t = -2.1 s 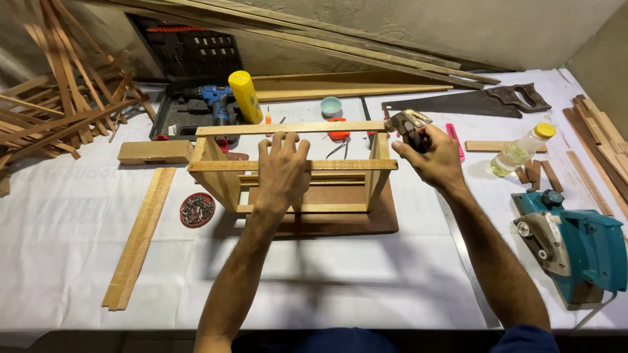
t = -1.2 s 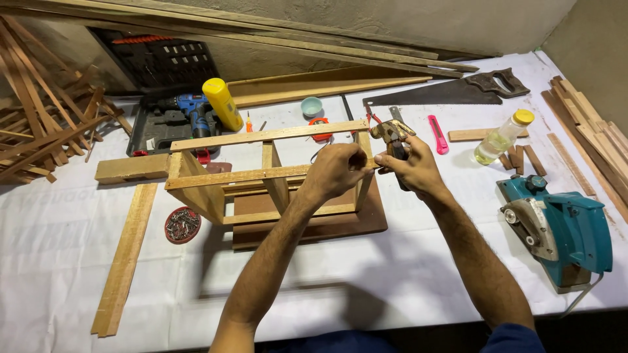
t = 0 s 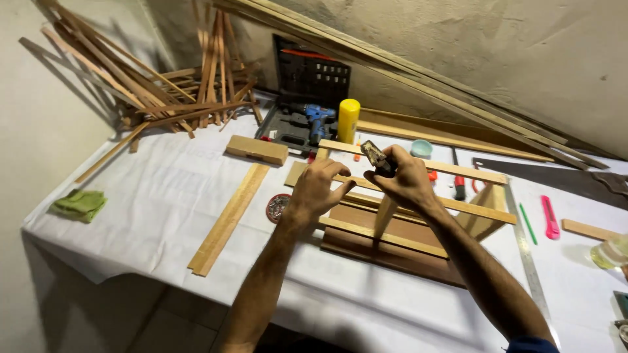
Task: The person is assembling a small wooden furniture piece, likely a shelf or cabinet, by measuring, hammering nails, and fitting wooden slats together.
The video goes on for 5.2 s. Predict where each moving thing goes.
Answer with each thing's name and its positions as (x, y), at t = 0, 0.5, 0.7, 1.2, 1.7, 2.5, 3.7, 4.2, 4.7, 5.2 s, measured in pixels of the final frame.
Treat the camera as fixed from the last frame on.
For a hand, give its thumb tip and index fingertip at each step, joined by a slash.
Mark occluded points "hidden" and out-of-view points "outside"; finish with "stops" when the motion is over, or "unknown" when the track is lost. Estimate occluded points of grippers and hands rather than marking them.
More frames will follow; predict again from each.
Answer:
claw hammer with black handle: (379, 160) (268, 174) (269, 182) (279, 188) (278, 186) (283, 184) (410, 165) (550, 201) (541, 203) (539, 206)
left hand: (354, 184)/(347, 175) (258, 195)/(256, 191) (260, 205)/(262, 202) (273, 201)/(272, 200) (272, 202)/(272, 195) (269, 195)/(270, 191) (394, 176)/(393, 173) (511, 203)/(511, 199) (506, 200)/(501, 192) (511, 199)/(504, 197)
right hand: (367, 176)/(379, 162) (263, 190)/(270, 175) (268, 193)/(274, 181) (279, 197)/(285, 185) (278, 194)/(283, 184) (280, 193)/(286, 184) (397, 179)/(413, 170) (525, 208)/(542, 207) (521, 209)/(533, 207) (518, 209)/(523, 198)

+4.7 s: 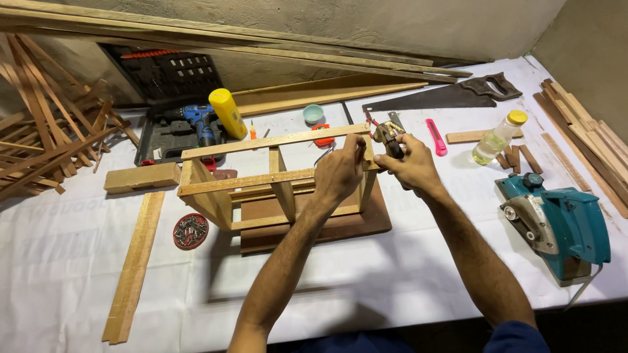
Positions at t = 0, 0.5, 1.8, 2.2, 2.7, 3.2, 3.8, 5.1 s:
claw hammer with black handle: (391, 143) (391, 146) (393, 150) (408, 135) (401, 150) (397, 150) (400, 146) (394, 144)
left hand: (365, 151)/(359, 144) (364, 151)/(359, 150) (371, 162)/(370, 159) (374, 166)/(370, 161) (372, 166)/(369, 163) (375, 167)/(369, 163) (367, 166)/(368, 163) (364, 164)/(356, 162)
right hand: (377, 156)/(389, 148) (374, 157)/(378, 143) (376, 158)/(382, 151) (400, 149)/(402, 145) (393, 161)/(404, 175) (391, 162)/(402, 174) (393, 157)/(402, 170) (385, 155)/(395, 168)

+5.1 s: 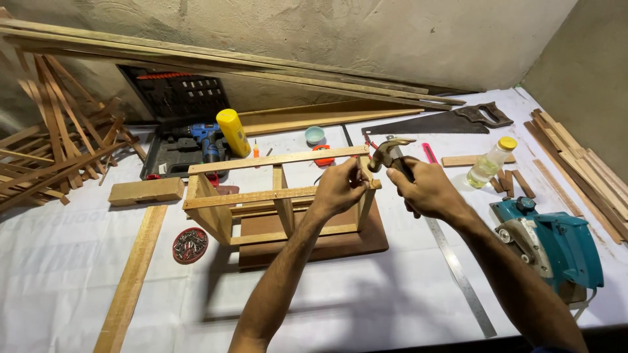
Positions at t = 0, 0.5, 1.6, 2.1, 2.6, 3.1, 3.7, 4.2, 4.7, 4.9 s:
claw hammer with black handle: (397, 162) (394, 167) (392, 171) (392, 173) (404, 161) (414, 209) (410, 208) (410, 208) (399, 208) (399, 208)
left hand: (368, 180)/(361, 179) (368, 181)/(361, 180) (365, 180)/(358, 181) (365, 181)/(357, 180) (387, 194)/(381, 193) (407, 222)/(404, 209) (402, 225)/(399, 207) (401, 230)/(397, 220) (337, 187)/(332, 186) (298, 177)/(292, 175)
right hand: (389, 172)/(398, 184) (389, 176)/(398, 188) (387, 177)/(395, 189) (385, 175)/(394, 186) (407, 170)/(406, 180) (410, 212)/(416, 208) (403, 214)/(414, 205) (401, 192)/(408, 180) (329, 169)/(332, 144) (302, 174)/(303, 149)

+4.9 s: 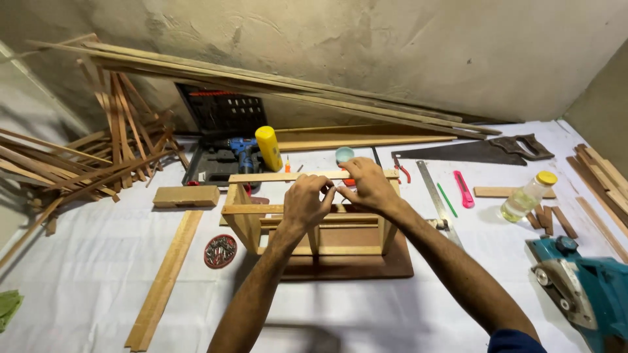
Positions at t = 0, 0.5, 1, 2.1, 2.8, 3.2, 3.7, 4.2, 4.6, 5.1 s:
wooden shelf frame: (312, 213) (316, 206) (315, 206) (319, 229) (324, 230) (323, 234) (323, 236) (330, 221) stops
left hand: (334, 191)/(329, 189) (308, 180)/(298, 171) (312, 198)/(291, 190) (313, 270)/(299, 256) (319, 215)/(311, 209) (321, 210)/(311, 207) (320, 208)/(311, 204) (293, 213)/(287, 209) (178, 236)/(172, 231) (158, 274)/(145, 256)
right hand: (338, 189)/(340, 166) (325, 185)/(330, 173) (335, 188)/(335, 183) (323, 273)/(335, 254) (321, 221)/(326, 201) (321, 218)/(326, 196) (320, 216)/(325, 196) (295, 223)/(292, 203) (208, 234)/(201, 220) (175, 251)/(160, 248)

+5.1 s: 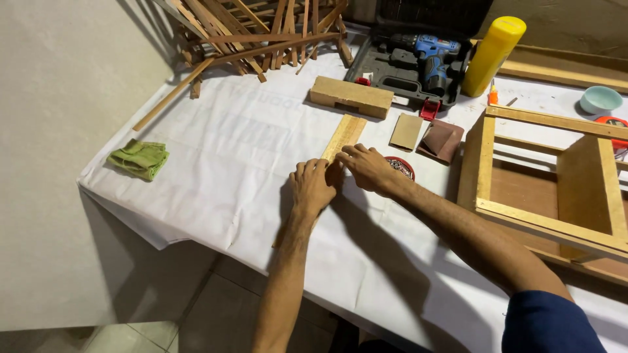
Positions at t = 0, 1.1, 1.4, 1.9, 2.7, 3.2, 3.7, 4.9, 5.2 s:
thin wooden slat: (329, 167) (323, 173) (320, 174) (317, 180) (316, 159) (461, 157) (615, 192) outside outside
left hand: (335, 188)/(325, 162) (330, 184)/(327, 175) (331, 183)/(327, 179) (329, 184)/(326, 181) (338, 151)/(328, 152) (479, 166)/(479, 148) (616, 200)/(616, 185) outside outside
right hand: (357, 167)/(339, 158) (348, 171)/(337, 158) (345, 169)/(335, 157) (343, 173)/(332, 158) (352, 147)/(348, 133) (510, 166)/(498, 143) outside outside outside

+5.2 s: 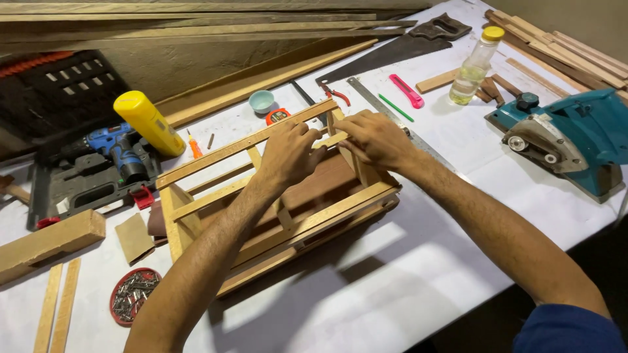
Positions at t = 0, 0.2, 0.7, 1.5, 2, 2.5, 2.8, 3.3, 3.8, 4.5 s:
thin wooden slat: (270, 174) (275, 169) (275, 158) stops
orange tape measure: (279, 119) (279, 119) (279, 119) (292, 139) (297, 149) (304, 100) (342, 84) (405, 115) (399, 144) (267, 170)
left hand: (325, 150)/(317, 137) (369, 141)/(363, 127) (417, 130)/(408, 120) (308, 109)/(312, 101) (287, 141)/(292, 123) (304, 97)/(302, 67) (347, 82)/(357, 45) (420, 119)/(439, 79) (418, 153)/(431, 112) (232, 193)/(227, 177)
right hand: (342, 143)/(337, 126) (392, 133)/(388, 115) (439, 148)/(434, 132) (342, 98)/(339, 88) (310, 106)/(309, 100) (310, 80)/(309, 70) (345, 77)/(350, 64) (417, 116)/(420, 103) (427, 148)/(415, 132) (251, 212)/(224, 169)

